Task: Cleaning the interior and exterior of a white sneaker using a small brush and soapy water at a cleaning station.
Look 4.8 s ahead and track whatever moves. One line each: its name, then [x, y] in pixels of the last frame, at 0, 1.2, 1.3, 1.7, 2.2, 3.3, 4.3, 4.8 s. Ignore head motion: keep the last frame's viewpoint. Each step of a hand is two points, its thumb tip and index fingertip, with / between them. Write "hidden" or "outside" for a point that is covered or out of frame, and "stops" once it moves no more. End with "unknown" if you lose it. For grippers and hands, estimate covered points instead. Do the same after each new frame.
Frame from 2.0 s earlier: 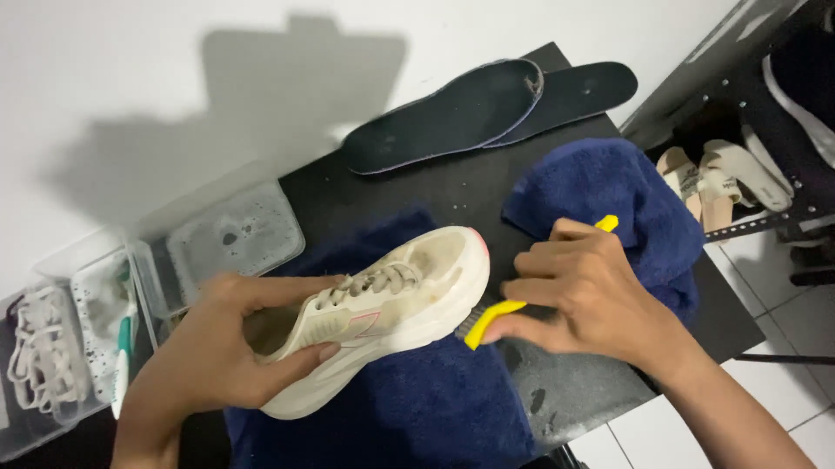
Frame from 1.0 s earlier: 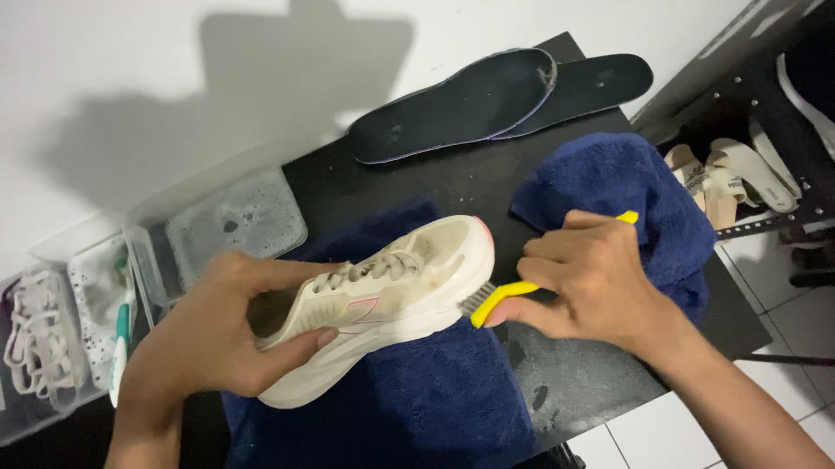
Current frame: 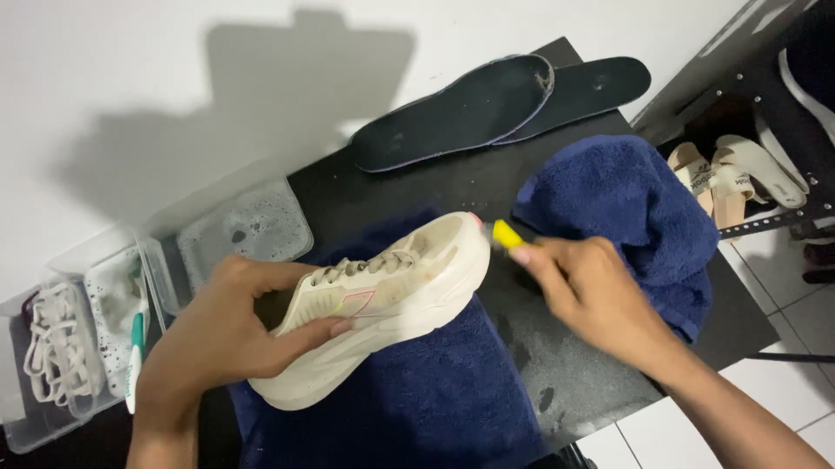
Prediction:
small yellow brush: [519, 245] [528, 269] [524, 259] [515, 284] [515, 285] [497, 333] [409, 386] [394, 384]
left hand: [352, 332]/[354, 293] [353, 326]/[353, 310] [352, 326]/[355, 305] [353, 326]/[352, 307] [351, 328]/[332, 333] [357, 331]/[282, 342] [354, 328]/[293, 347] [357, 337]/[320, 334]
right hand: [514, 260]/[550, 300] [523, 274]/[575, 304] [521, 280]/[573, 308] [504, 308]/[524, 351] [503, 316]/[516, 349] [478, 356]/[496, 348] [367, 381]/[403, 384] [344, 386]/[390, 375]

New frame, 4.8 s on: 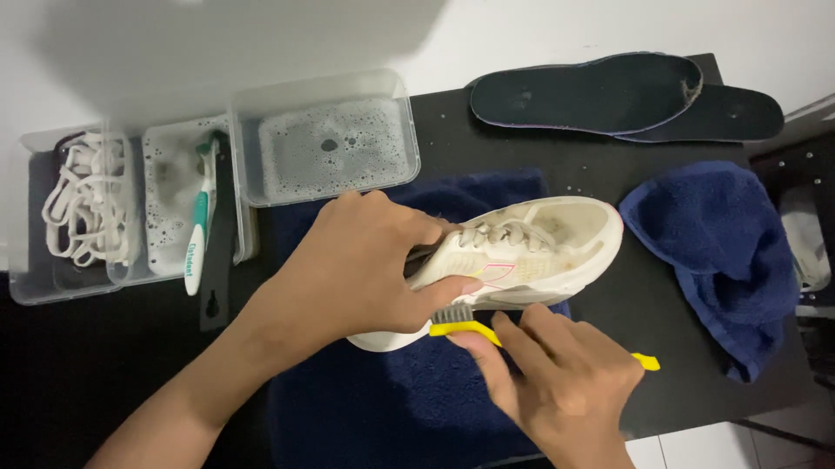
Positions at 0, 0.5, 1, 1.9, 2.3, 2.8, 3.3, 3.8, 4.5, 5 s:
white sneaker with pink accents: [493, 267] [495, 269] [497, 273] [495, 267] [499, 269] [500, 274] [500, 270] [511, 270] [513, 273] [515, 283]
small yellow brush: [509, 341] [492, 345] [518, 329] [561, 314] [573, 327] [529, 342] [567, 344] [601, 337] [660, 328] [656, 339]
left hand: [474, 283]/[422, 270] [476, 292]/[425, 272] [474, 296]/[421, 279] [476, 290]/[415, 286] [472, 293]/[420, 283] [475, 294]/[425, 274] [476, 292]/[429, 262] [474, 294]/[451, 260] [482, 307]/[465, 260] [480, 321]/[491, 259]
right hand: [455, 330]/[500, 331] [444, 338]/[483, 338] [472, 324]/[493, 328] [470, 316]/[530, 320] [468, 316]/[542, 326] [463, 323]/[520, 335] [495, 311]/[535, 321] [535, 308]/[571, 328] [604, 314]/[632, 318] [618, 332]/[637, 322]

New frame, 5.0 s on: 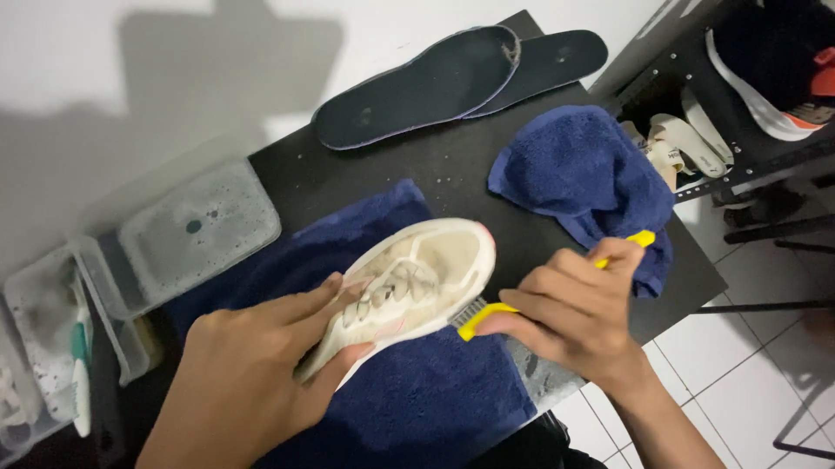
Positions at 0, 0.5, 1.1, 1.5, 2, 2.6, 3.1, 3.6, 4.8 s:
white sneaker with pink accents: [389, 300] [400, 305] [403, 305] [404, 307] [397, 302] [390, 300] [364, 305] [348, 300] [348, 297]
small yellow brush: [528, 302] [551, 287] [577, 256] [578, 257] [586, 258] [531, 325] [418, 366] [454, 324] [437, 328]
left hand: [366, 349]/[359, 286] [374, 357]/[372, 298] [380, 360]/[378, 296] [377, 362]/[377, 298] [376, 346]/[364, 305] [362, 333]/[330, 319] [354, 310]/[260, 344] [345, 290]/[235, 330] [350, 296]/[240, 338]
right hand: [490, 311]/[513, 291] [505, 316]/[530, 285] [530, 272]/[557, 251] [530, 272]/[555, 248] [523, 274]/[552, 260] [465, 319]/[496, 319] [350, 369]/[383, 359] [420, 321]/[434, 320] [404, 329]/[415, 338]

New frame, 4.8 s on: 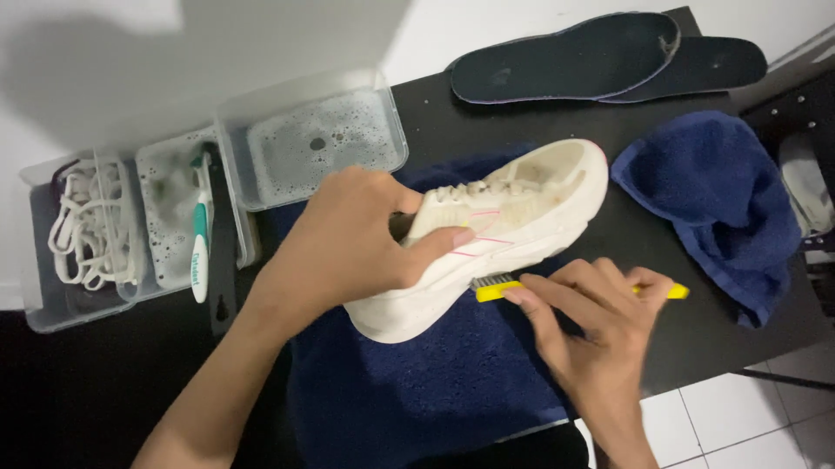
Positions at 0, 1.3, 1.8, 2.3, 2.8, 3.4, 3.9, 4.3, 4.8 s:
white sneaker with pink accents: [480, 237] [486, 231] [482, 226] [497, 236] [497, 243] [476, 261] [434, 291] stops
small yellow brush: [555, 290] [561, 297] [565, 299] [595, 291] [663, 287] [658, 337] [651, 396] [581, 373] [525, 379]
flat navy blue towel: [441, 326] [441, 326] [441, 326] [441, 326] [441, 326] [441, 326] [470, 339] [464, 335] [458, 340]
left hand: [474, 238]/[374, 247] [471, 236]/[385, 252] [462, 229]/[378, 247] [478, 251]/[419, 268] [476, 246]/[396, 268] [439, 264]/[356, 312] [400, 308]/[402, 277] [412, 315]/[402, 264] [408, 314]/[401, 261]
right hand: [519, 284]/[526, 296] [504, 286]/[520, 290] [515, 289]/[529, 289] [545, 284]/[556, 289] [622, 284]/[653, 255] [626, 307]/[664, 253] [502, 363]/[540, 265] [523, 310]/[517, 269] [482, 313]/[490, 302]

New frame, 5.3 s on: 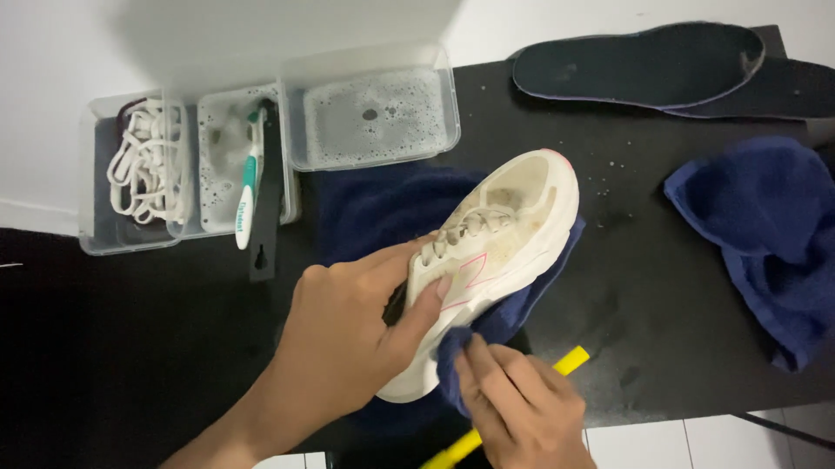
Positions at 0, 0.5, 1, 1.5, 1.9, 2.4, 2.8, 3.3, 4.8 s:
white sneaker with pink accents: [475, 271] [475, 271] [497, 285] [447, 268] [448, 262] [423, 279] [400, 284] [466, 299] [396, 265]
small yellow brush: [502, 414] [526, 405] [726, 395] [605, 361] [616, 225] [635, 296] [583, 411] [685, 279] [268, 72]
flat navy blue towel: [476, 323] [479, 330] [404, 261] [458, 337] [483, 315] [510, 321] [510, 304] [452, 233] [452, 233]
left hand: [442, 284]/[443, 249] [446, 295]/[446, 246] [470, 345]/[485, 283] [429, 296]/[395, 242] [408, 304]/[374, 234] [350, 327]/[319, 290] [317, 305]/[305, 265] [413, 317]/[407, 291] [357, 305]/[382, 265]
right hand: [463, 365]/[463, 351] [473, 386]/[470, 371] [674, 332]/[686, 315] [583, 341]/[595, 314] [570, 242]/[595, 198] [565, 299]/[613, 213] [521, 362]/[547, 317] [658, 280]/[657, 250] [298, 86]/[298, 80]

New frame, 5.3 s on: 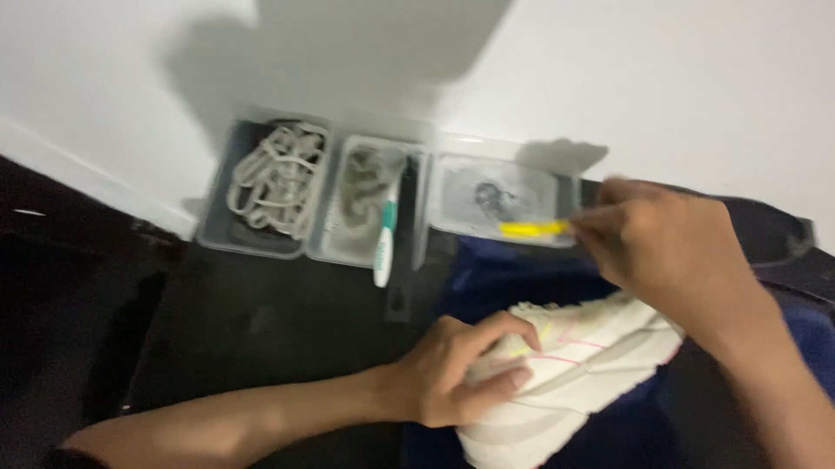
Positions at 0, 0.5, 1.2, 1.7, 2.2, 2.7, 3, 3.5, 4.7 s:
white sneaker with pink accents: [564, 371] [570, 375] [589, 387] [604, 388] [602, 376] [601, 372] [600, 374] [621, 388] [560, 453]
small yellow brush: [564, 228] [602, 242] [736, 355] [758, 429] [756, 425] [698, 422] [692, 424] [708, 434] outside
left hand: [524, 376]/[533, 350] [518, 365]/[541, 346] [522, 463]/[543, 359] outside/[557, 400] outside/[559, 414] outside/[543, 399] outside/[543, 398] outside/[581, 432] [696, 437]/[661, 312]
right hand: [582, 227]/[584, 229] [648, 252]/[614, 248] [729, 351]/[737, 333] [740, 432]/[722, 423] [739, 428]/[708, 426] [699, 419]/[696, 407] [695, 427]/[697, 404] [709, 437]/[708, 417] outside/[780, 463]

